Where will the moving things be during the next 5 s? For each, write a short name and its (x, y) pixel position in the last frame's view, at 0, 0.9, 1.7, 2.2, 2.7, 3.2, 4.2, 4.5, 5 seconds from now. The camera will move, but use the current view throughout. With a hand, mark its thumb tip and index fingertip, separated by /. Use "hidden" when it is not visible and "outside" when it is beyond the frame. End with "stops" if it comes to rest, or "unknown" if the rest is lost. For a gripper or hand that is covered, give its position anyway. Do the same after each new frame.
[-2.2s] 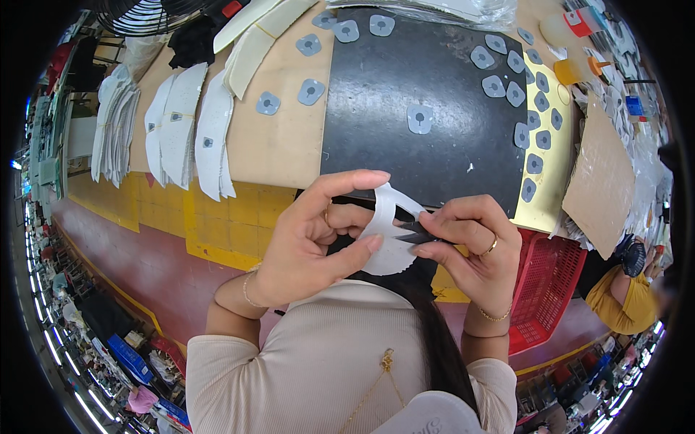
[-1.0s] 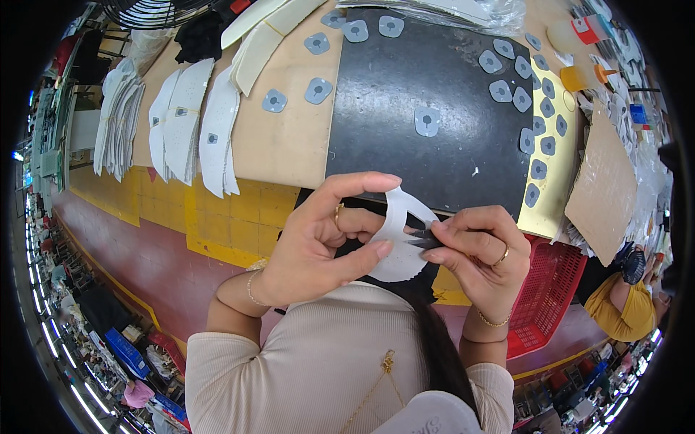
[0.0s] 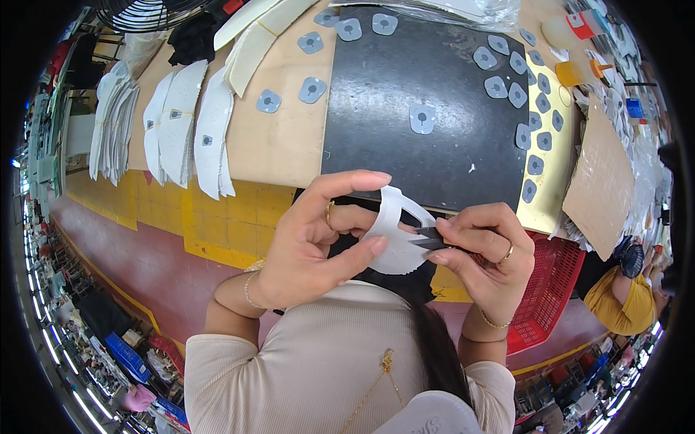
thread snips: (435, 238) (431, 240) (426, 238) (446, 225) (419, 228) (427, 224) (433, 234) (428, 228) (425, 228)
white fabric piece with cutout: (396, 233) (399, 238) (400, 233) (394, 230) (385, 215) (395, 212) (407, 223) (404, 215) (406, 217)
left hand: (380, 250)/(379, 173) (382, 256)/(384, 180) (382, 260)/(388, 183) (374, 244)/(386, 186) (377, 248)/(377, 202) (374, 249)/(379, 183) (382, 256)/(388, 202) stops
right hand: (425, 253)/(438, 228) (425, 253)/(434, 234) (422, 251)/(432, 231) (436, 242)/(451, 217) (410, 245)/(424, 217) (413, 241)/(433, 215) (420, 247)/(440, 227) (417, 244)/(437, 221) (419, 244)/(435, 223)

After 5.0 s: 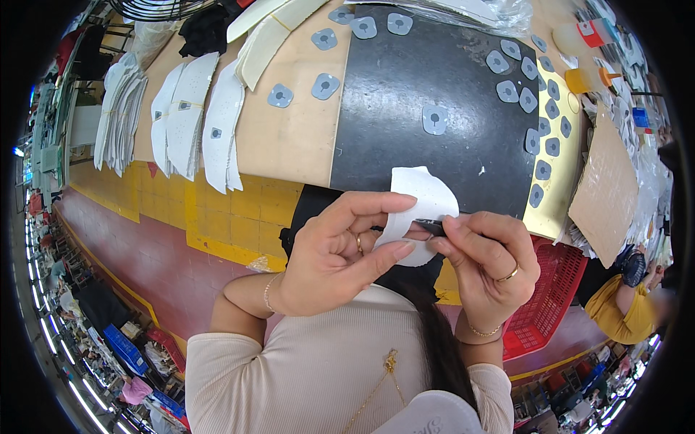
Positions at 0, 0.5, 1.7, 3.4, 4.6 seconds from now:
thread snips: (438, 228) (444, 262) (506, 151) (501, 144) (497, 144)
white fabric piece with cutout: (419, 216) (420, 220) (433, 134) (429, 129) (430, 127)
left hand: (395, 251)/(407, 201) (391, 252)/(402, 201) (395, 119)/(388, 109) stops
right hand: (430, 244)/(448, 223) (429, 281)/(448, 254) (476, 147)/(485, 138) (473, 139)/(482, 131) (473, 139)/(485, 127)

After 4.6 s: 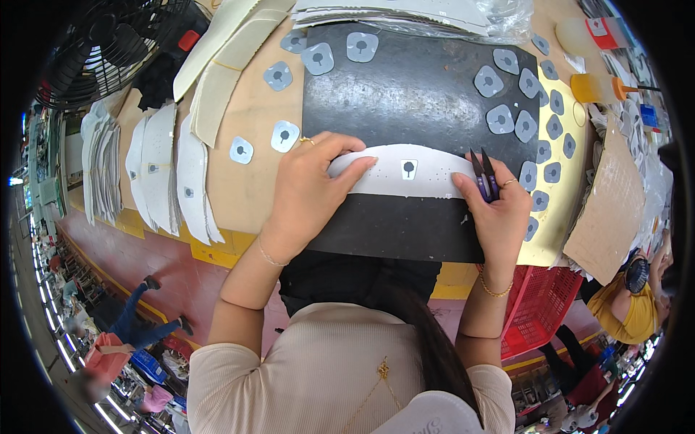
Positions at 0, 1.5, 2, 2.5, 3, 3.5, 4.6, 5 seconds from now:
thread snips: (486, 180) (443, 190) (493, 215) (455, 208) (433, 194) (496, 51) (469, 1) outside
white fabric piece with cutout: (405, 173) (411, 171) (401, 175) (191, 180) (183, 190) stops
gray square patch: (408, 168) (412, 163) (392, 172) (263, 192) (174, 212) stops
gray square patch: outside outside outside outside outside (414, 152) (407, 187) (407, 187)
white fabric piece with cutout: (393, 5) (393, 5) (393, 5) (393, 5) (393, 5) (393, 5) outside outside
left hand: (367, 161)/(357, 148) (373, 186)/(398, 160) (363, 171)/(363, 156) (190, 193)/(175, 182) outside (413, 143)/(414, 127) outside outside
right hand: (458, 176)/(473, 158) (457, 197)/(421, 163) (482, 215)/(458, 179) (451, 209)/(436, 191) (433, 188)/(422, 170) (473, 41)/(476, 28) (451, 7)/outside outside

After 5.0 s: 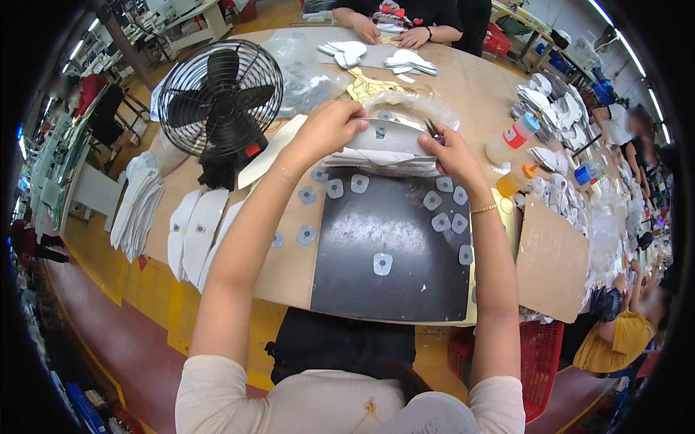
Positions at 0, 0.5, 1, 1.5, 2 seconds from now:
thread snips: (437, 133) (469, 137) (583, 279) (440, 358) (435, 305)
white fabric piece with cutout: (383, 137) (391, 136) (451, 231) (386, 271) (396, 318)
left hand: (365, 128)/(362, 126) (364, 122)/(359, 119) (367, 196)/(366, 180) (390, 285)/(347, 177) (396, 325)/(375, 212)
right hand: (418, 139)/(424, 141) (446, 131)/(445, 133) (541, 264)/(545, 245) (404, 390)/(424, 325) (418, 324)/(443, 292)

